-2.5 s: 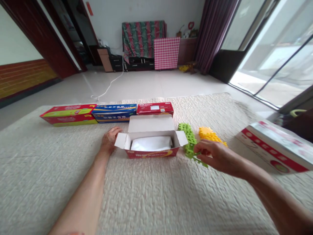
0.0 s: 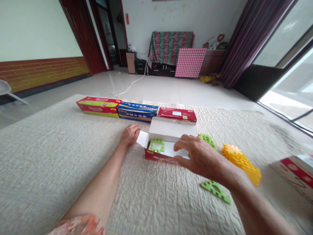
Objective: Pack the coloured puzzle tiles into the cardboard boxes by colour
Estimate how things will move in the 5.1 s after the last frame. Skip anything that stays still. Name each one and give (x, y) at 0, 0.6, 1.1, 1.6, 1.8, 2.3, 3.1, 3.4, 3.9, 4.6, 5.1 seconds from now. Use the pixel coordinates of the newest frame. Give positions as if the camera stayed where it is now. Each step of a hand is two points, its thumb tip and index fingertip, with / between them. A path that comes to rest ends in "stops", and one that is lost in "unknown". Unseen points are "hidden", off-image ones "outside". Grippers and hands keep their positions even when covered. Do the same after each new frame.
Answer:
green square tile with round hole: hidden hidden hidden (212, 137) (181, 144) (174, 150) (175, 150) (172, 150) (175, 151) (176, 151) (179, 152)
right hand: (178, 156)/(175, 152) (221, 158)/(216, 157) (214, 158)/(215, 158) (217, 136)/(218, 136) (187, 138)/(186, 137) (181, 142)/(179, 141) (183, 155)/(178, 154) (180, 155)/(179, 158) (182, 155)/(184, 158) (182, 157)/(188, 160) (192, 145)/(191, 149)

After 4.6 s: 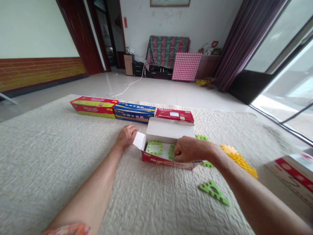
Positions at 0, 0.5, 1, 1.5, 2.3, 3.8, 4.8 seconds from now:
green square window-grid tile: hidden hidden (210, 162) (210, 162) (215, 165) (219, 174) (154, 147)
right hand: (180, 158)/(185, 161) (190, 146)/(189, 150) (215, 155)/(211, 153) (212, 158)/(210, 154) (217, 161)/(210, 158) (227, 180)/(217, 167) (158, 148)/(158, 136)

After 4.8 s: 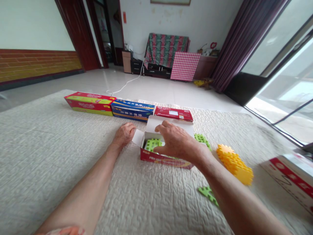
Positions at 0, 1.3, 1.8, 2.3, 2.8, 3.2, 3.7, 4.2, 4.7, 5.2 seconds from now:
green square window-grid tile: hidden (208, 159) (207, 170) (223, 154) (179, 149) (177, 151) stops
green square frame tile: hidden hidden hidden hidden hidden hidden hidden hidden (209, 149) (219, 134)
left hand: (134, 131)/(137, 130) (134, 134)/(135, 130) (134, 133)/(135, 130) (138, 132)/(140, 131) (139, 133)/(141, 130) (137, 128)/(138, 127) (154, 126)/(157, 122) (152, 129)/(153, 126) (151, 128)/(152, 126) (154, 133)/(162, 133)
right hand: (158, 147)/(157, 134) (215, 154)/(212, 155) (210, 174)/(209, 167) (220, 159)/(220, 151) (187, 155)/(181, 146) (197, 147)/(195, 142) (203, 144)/(200, 141) (216, 153)/(210, 147) (211, 149)/(206, 147) (224, 133)/(222, 133)

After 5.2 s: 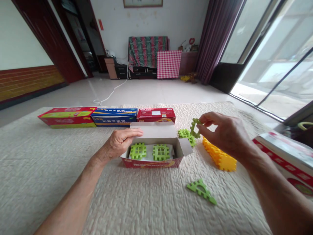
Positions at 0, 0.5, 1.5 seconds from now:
green square frame tile: (196, 127) (155, 142) (139, 149)
right hand: (200, 125)/(199, 125) (161, 137)/(159, 137) (194, 138)/(188, 135)

